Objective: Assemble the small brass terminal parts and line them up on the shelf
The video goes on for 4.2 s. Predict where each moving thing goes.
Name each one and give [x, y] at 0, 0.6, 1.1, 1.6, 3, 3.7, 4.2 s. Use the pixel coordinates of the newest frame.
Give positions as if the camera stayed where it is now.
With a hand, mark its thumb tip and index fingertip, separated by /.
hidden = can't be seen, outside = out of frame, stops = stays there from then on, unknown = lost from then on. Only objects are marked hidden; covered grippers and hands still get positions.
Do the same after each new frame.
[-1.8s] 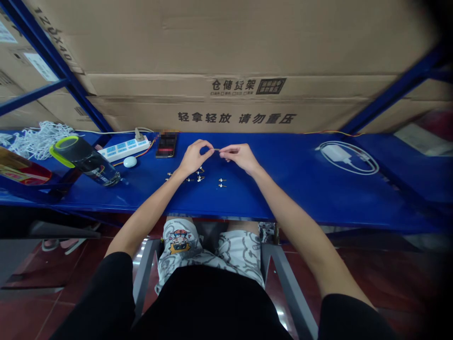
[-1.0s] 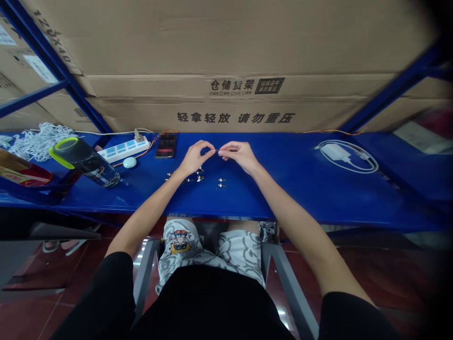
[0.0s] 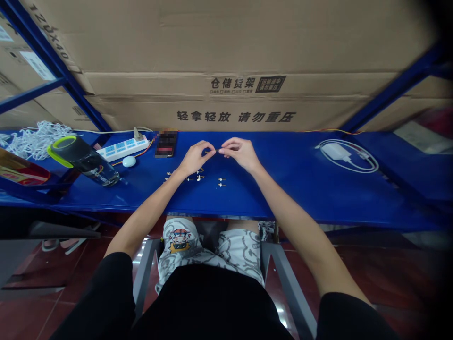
brass terminal pin with white collar: [217, 150] [217, 150] [218, 149] [218, 150] [221, 175] stops
left hand: [215, 151]/[215, 153] [216, 152]/[215, 154] [215, 149]/[214, 150] [215, 150]/[215, 151] [214, 164]/[220, 165] [215, 164]/[222, 158] [216, 165]/[221, 160]
right hand: [218, 151]/[222, 148] [218, 152]/[220, 151] [220, 150]/[220, 147] [219, 151]/[220, 148] [222, 176]/[223, 175] [223, 160]/[220, 160] [227, 163]/[219, 158]

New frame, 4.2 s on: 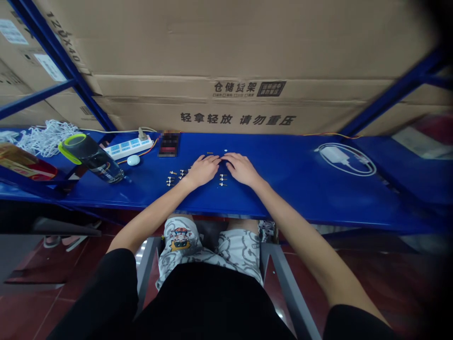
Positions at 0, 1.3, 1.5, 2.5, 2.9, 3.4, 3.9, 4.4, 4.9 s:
brass terminal pin: hidden [209, 152] [208, 153] [210, 153] [209, 154] [218, 156] [219, 153] stops
left hand: [217, 166]/[222, 161] [202, 152]/[206, 149] [202, 154]/[206, 154] [207, 154]/[209, 153] [207, 154]/[208, 153] [215, 155]/[217, 156] stops
right hand: [228, 163]/[220, 159] [233, 148]/[229, 147] [231, 150]/[225, 150] [227, 154]/[225, 154] [223, 156]/[222, 156] [222, 153]/[222, 151] [221, 152]/[221, 150] [222, 151]/[221, 149] [220, 153]/[218, 148]

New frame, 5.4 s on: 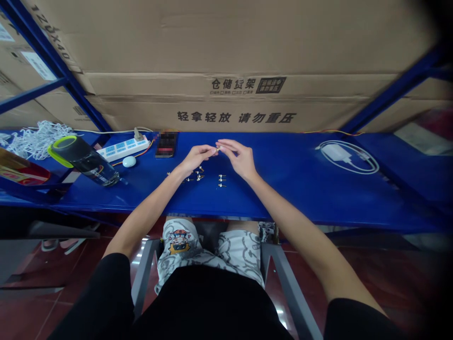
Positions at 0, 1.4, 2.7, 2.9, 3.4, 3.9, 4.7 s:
brass terminal pin: [217, 149] [218, 150] [220, 159] [222, 169] stops
small white collar: [218, 148] [219, 150] [220, 159] [221, 169] stops
left hand: [216, 150]/[219, 152] [215, 150]/[216, 150] [218, 157]/[220, 159] [214, 161]/[218, 162] [214, 165]/[218, 163] [216, 166]/[220, 160] [216, 164]/[219, 158]
right hand: [221, 148]/[217, 142] [221, 151]/[221, 149] [221, 160]/[222, 161] [222, 168]/[223, 169] [222, 172]/[222, 173] [228, 161]/[220, 156] [226, 161]/[220, 155]

